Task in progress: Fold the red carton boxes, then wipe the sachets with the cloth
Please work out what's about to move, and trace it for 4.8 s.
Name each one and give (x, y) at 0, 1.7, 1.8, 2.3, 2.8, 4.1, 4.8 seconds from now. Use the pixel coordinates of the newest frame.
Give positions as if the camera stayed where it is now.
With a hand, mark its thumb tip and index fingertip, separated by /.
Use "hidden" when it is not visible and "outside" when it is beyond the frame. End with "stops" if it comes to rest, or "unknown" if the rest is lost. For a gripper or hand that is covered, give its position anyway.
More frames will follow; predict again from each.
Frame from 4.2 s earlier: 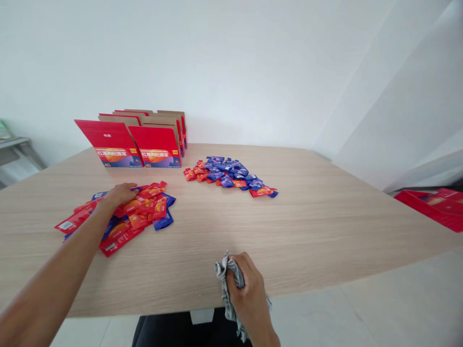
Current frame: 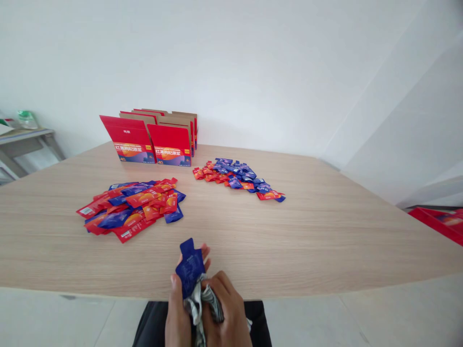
grey striped cloth: (202, 307) (216, 289) (208, 295) (214, 295) (218, 289) (249, 277) (271, 265)
blue sachet: (190, 268) (205, 266) (192, 264) (202, 269) (210, 266) (159, 177) (142, 187)
left hand: (176, 271)/(198, 256) (184, 266)/(209, 257) (171, 261)/(203, 247) (183, 263)/(207, 250) (200, 274)/(217, 264) (168, 175)/(160, 175) (176, 185)/(172, 181)
right hand: (207, 300)/(196, 297) (218, 284)/(210, 278) (212, 294)/(202, 286) (218, 291)/(209, 285) (220, 280)/(214, 276) (250, 258)/(243, 259) (271, 245)/(266, 246)

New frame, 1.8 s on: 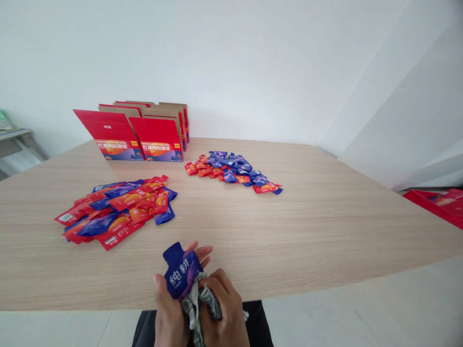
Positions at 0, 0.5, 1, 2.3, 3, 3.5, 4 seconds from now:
grey striped cloth: (200, 305) (206, 305) (210, 298) (245, 280) (268, 263) stops
blue sachet: (182, 271) (193, 277) (201, 272) (145, 176) (126, 188) stops
left hand: (156, 272)/(195, 250) (169, 273)/(199, 253) (189, 283)/(210, 268) (154, 174)/(146, 174) (166, 183)/(162, 179) (216, 178)/(214, 171) (209, 183)/(205, 177)
right hand: (204, 302)/(193, 295) (211, 299)/(200, 295) (213, 287)/(204, 285) (245, 259)/(238, 261) (267, 242)/(263, 243) stops

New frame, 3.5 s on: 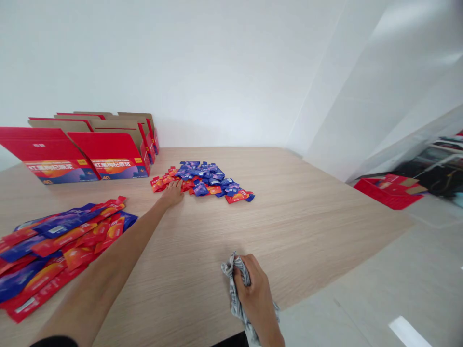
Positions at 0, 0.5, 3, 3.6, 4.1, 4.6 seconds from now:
grey striped cloth: (238, 288) (238, 286) outside outside outside outside
red sachet: hidden (168, 192) hidden (134, 346) (138, 321) (151, 320)
left hand: (187, 193)/(185, 185) (179, 200)/(174, 193) unknown
right hand: (238, 266)/(231, 265) (236, 266)/(231, 265) outside outside outside outside

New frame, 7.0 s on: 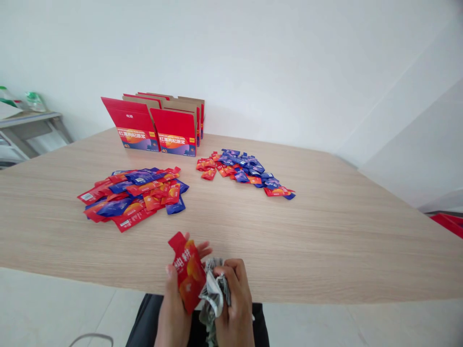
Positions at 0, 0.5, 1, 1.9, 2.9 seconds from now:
grey striped cloth: (213, 295) (238, 275) (235, 273) (231, 270) (242, 281)
red sachet: (188, 271) (131, 165) (146, 164) (166, 163) (166, 163)
left hand: (169, 260)/(192, 243) (144, 162)/(132, 156) unknown
right hand: (220, 288)/(208, 278) (244, 258)/(235, 251) (241, 258)/(232, 250) (238, 264)/(229, 252) (249, 257)/(241, 258)

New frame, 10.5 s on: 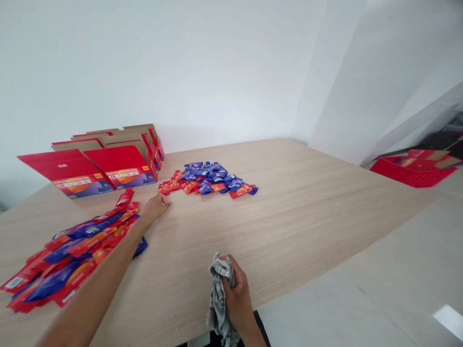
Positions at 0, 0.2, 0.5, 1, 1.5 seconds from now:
grey striped cloth: (219, 297) (218, 288) (219, 280) (219, 290) (225, 302)
left hand: (170, 203)/(166, 200) (192, 189)/(188, 186) (198, 185)/(193, 181) unknown
right hand: (219, 268)/(216, 260) (218, 272)/(214, 267) (216, 272)/(215, 274) (219, 272)/(215, 267) (223, 269)/(222, 261)

